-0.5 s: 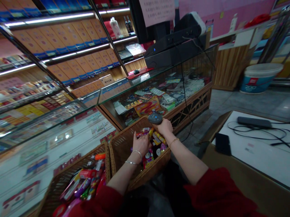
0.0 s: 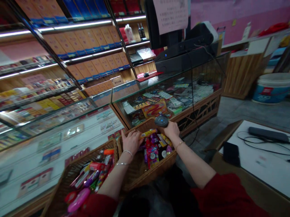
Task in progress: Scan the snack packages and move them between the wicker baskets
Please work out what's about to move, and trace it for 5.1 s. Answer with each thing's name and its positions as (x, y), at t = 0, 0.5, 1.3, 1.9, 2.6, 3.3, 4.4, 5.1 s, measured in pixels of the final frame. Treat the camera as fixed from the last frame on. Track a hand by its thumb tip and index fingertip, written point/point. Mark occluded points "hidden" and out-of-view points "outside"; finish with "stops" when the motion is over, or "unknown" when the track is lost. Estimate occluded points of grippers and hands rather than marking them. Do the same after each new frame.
dark handheld barcode scanner: (162, 121) (143, 133) (136, 146) (135, 147) (135, 147) (135, 148) (150, 133) (151, 134)
yellow stick snack pack: (149, 133) (130, 139) (127, 143) (128, 143) (128, 144) (129, 143) (129, 139) (95, 165)
left hand: (142, 138)/(142, 135) (124, 147)/(125, 142) (122, 150)/(124, 145) (123, 150)/(124, 145) (122, 151)/(124, 146) (122, 150)/(124, 146) (118, 150)/(118, 145) (71, 179)/(56, 173)
right hand: (163, 127)/(166, 126) (151, 133)/(146, 129) (143, 145)/(138, 142) (143, 145)/(137, 142) (143, 146)/(136, 143) (143, 146)/(138, 145) (152, 138)/(155, 136) (154, 139)/(157, 136)

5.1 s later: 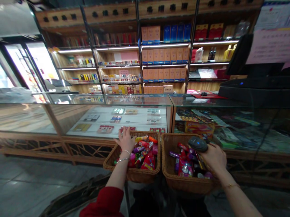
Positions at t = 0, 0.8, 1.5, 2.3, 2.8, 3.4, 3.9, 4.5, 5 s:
dark handheld barcode scanner: (198, 144) (207, 143) (216, 142) (214, 142) (217, 143) stops
yellow stick snack pack: (141, 139) (133, 135) stops
yellow stick snack pack: (210, 162) (210, 162) (210, 162) (210, 162) (210, 162) (210, 162) (210, 162) (202, 152) (201, 152)
left hand: (135, 136)/(130, 127) (154, 137)/(150, 129) (183, 141)/(180, 129) (199, 158)/(195, 144) (217, 172)/(207, 157) (196, 147)/(193, 146) (190, 144)/(191, 144) (195, 154)/(191, 148) (200, 154)/(192, 153)

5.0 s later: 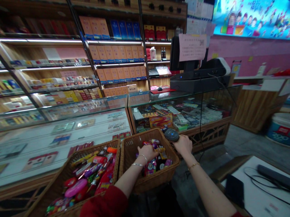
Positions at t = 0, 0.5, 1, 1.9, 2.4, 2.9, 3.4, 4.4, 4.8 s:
dark handheld barcode scanner: (172, 135) (171, 135) (170, 134) (148, 140) (142, 140) (141, 139) (140, 139) (140, 143) (140, 143)
yellow stick snack pack: (157, 151) (156, 152) (153, 151) (131, 145) (127, 147) stops
left hand: (159, 152)/(153, 153) (153, 152)/(152, 149) (149, 149)/(152, 148) (128, 148)/(129, 143) (125, 147)/(126, 142) (124, 147)/(125, 143) (124, 146)/(125, 142) (125, 147)/(127, 143) (126, 148)/(127, 143)
right hand: (173, 140)/(176, 139) (173, 140)/(176, 139) (172, 140)/(175, 138) (151, 146)/(154, 143) (147, 146)/(149, 142) (145, 145)/(148, 142) (145, 145)/(147, 141) (145, 149)/(147, 144) (145, 148)/(146, 144)

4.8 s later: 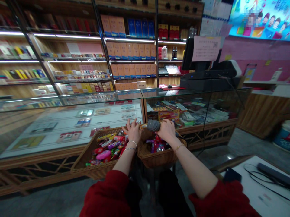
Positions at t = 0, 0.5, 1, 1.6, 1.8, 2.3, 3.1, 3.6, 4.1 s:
dark handheld barcode scanner: (154, 125) (156, 125) (158, 126) (167, 124) (170, 124) (171, 123) (171, 124) (172, 124) (161, 125)
yellow stick snack pack: (144, 126) (141, 126) (119, 145) (121, 150) stops
purple candy tube: (150, 142) (150, 142) (150, 142) (150, 142) (150, 142) hidden hidden (157, 132) (150, 126)
left hand: (141, 129)/(142, 126) (135, 130)/(135, 126) (110, 138)/(107, 131) (130, 131)/(126, 123) (144, 130)/(141, 121) (161, 135)/(159, 129) (159, 137)/(159, 135) (157, 132)/(156, 131) (147, 129)/(147, 125)
right hand: (158, 129)/(158, 127) (158, 130)/(160, 127) (160, 130)/(163, 128) (169, 127)/(171, 126) (172, 128)/(174, 127) (175, 127)/(175, 126) (175, 127)/(175, 126) (175, 127)/(174, 126) (166, 127)/(165, 125)

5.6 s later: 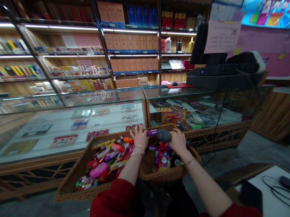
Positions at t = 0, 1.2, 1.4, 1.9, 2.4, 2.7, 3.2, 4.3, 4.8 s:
dark handheld barcode scanner: (164, 136) (166, 135) (166, 136) (165, 137) (167, 138) (168, 139) (169, 140) (174, 131) (174, 131)
purple candy tube: (152, 133) (151, 132) (151, 132) (151, 130) (147, 132) (133, 135) (117, 148) (102, 154) (102, 154)
left hand: (148, 137)/(148, 132) (149, 137)/(147, 133) (149, 136)/(147, 133) (149, 134)/(147, 132) (145, 136)/(143, 133) (129, 140)/(127, 137) (113, 146)/(101, 139) (166, 143)/(161, 134) (172, 149)/(171, 144)
right hand: (171, 139)/(168, 134) (173, 138)/(170, 134) (173, 138)/(170, 135) (173, 140)/(170, 136) (175, 141)/(172, 137) (176, 140)/(172, 137) (176, 141)/(173, 138) (180, 136)/(178, 132) (181, 135)/(178, 131)

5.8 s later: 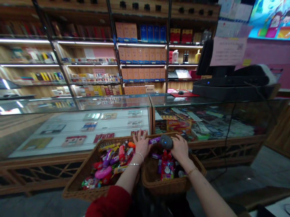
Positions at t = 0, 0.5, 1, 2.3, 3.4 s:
dark handheld barcode scanner: (166, 142) (164, 148) (162, 146) (163, 149) (167, 145)
right hand: (174, 145)/(170, 140) (171, 151)/(166, 147) (170, 149)/(165, 145) (169, 150)/(165, 148) (174, 149)/(170, 145)

